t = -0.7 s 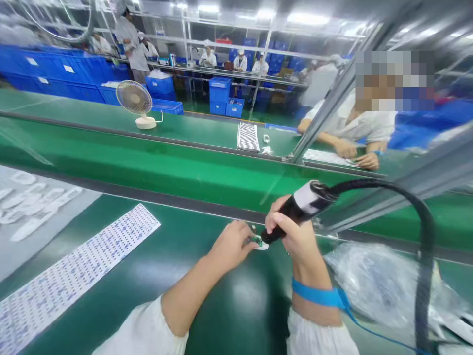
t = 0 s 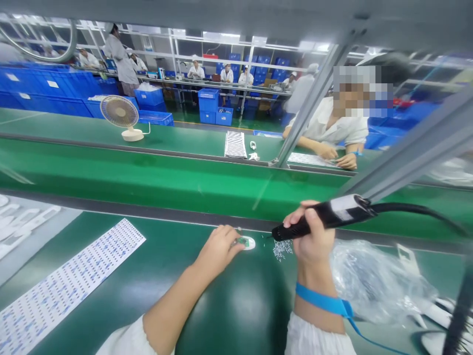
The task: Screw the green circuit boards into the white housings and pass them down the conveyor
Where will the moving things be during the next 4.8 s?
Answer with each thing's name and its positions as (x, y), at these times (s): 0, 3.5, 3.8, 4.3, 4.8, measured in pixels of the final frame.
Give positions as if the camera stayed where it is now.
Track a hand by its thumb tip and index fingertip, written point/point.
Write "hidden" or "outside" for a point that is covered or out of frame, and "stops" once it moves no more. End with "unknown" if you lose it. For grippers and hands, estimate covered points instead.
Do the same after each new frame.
black electric screwdriver: (321, 217) (253, 229) stops
white housing with green circuit board: (243, 243) (268, 174) stops
left hand: (242, 243)/(240, 241) (258, 274)/(245, 280) (250, 271)/(239, 281) stops
right hand: (308, 208)/(305, 204) (238, 218)/(238, 221) stops

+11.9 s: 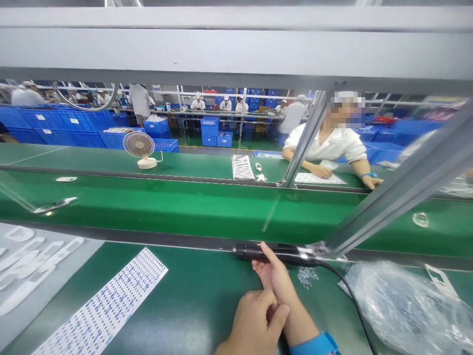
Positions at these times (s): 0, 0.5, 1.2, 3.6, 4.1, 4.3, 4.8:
black electric screwdriver: (276, 254) (277, 254) (277, 254) hidden hidden hidden (317, 237)
white housing with green circuit board: (56, 205) (56, 205) (56, 205) (56, 205) (122, 207) (138, 212) (244, 273)
left hand: (281, 305)/(271, 317) (281, 305)/(270, 316) (281, 305)/(270, 317) (174, 209)/(171, 214) (143, 204)/(140, 203) (169, 209)/(169, 203) (242, 260)/(247, 262)

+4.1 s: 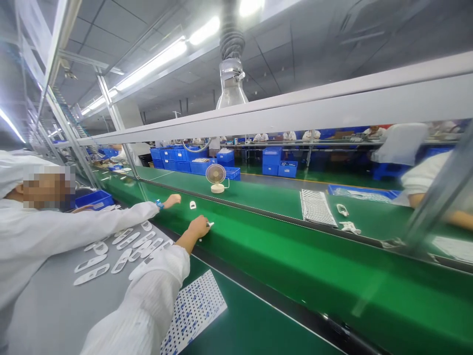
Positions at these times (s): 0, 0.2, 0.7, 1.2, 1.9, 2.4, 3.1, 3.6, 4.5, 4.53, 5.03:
black electric screwdriver: hidden hidden outside outside (440, 354) outside outside outside outside outside outside
white housing with green circuit board: (207, 226) (226, 238) outside outside outside outside (352, 267) (389, 284) stops
left hand: (213, 224)/(211, 222) (234, 236)/(234, 229) (325, 351)/outside outside outside outside (325, 259)/(322, 255) (355, 339)/(354, 327) outside outside outside

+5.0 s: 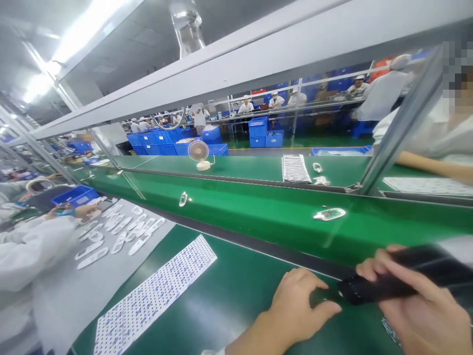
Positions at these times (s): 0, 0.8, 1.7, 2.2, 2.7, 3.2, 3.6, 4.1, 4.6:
black electric screwdriver: (418, 273) (463, 293) outside outside (391, 259) (371, 253) (368, 252) (467, 275) outside
white housing with green circuit board: (183, 199) (183, 199) (209, 199) (320, 277) (308, 281) (305, 281) (306, 282) (329, 288) (316, 214)
left hand: (339, 311)/(330, 290) (324, 291)/(328, 300) (210, 193)/(207, 194) (296, 263)/(293, 259) (313, 290)/(311, 281) (314, 291)/(310, 285) (313, 291)/(310, 283) (313, 289)/(311, 282) (305, 213)/(299, 212)
right hand: (385, 255)/(396, 254) (437, 262)/(438, 268) unknown

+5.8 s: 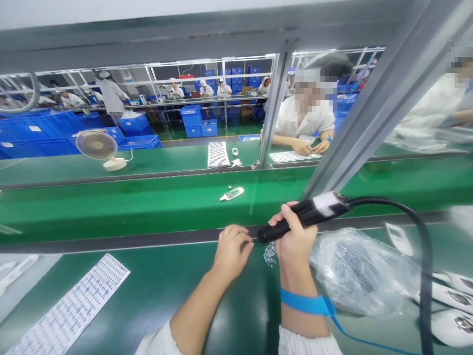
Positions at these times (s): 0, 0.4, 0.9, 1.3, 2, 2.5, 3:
black electric screwdriver: (303, 217) (299, 216) (304, 217) (272, 221) (245, 239) stops
left hand: (250, 242)/(252, 242) (250, 243)/(252, 243) (237, 271)/(240, 272) (237, 273)/(237, 277) unknown
right hand: (282, 204)/(289, 205) (279, 204)/(286, 204) (287, 203)/(289, 207) (262, 206)/(253, 213) (226, 235)/(237, 233) (228, 225)/(231, 235) (236, 222)/(232, 234)

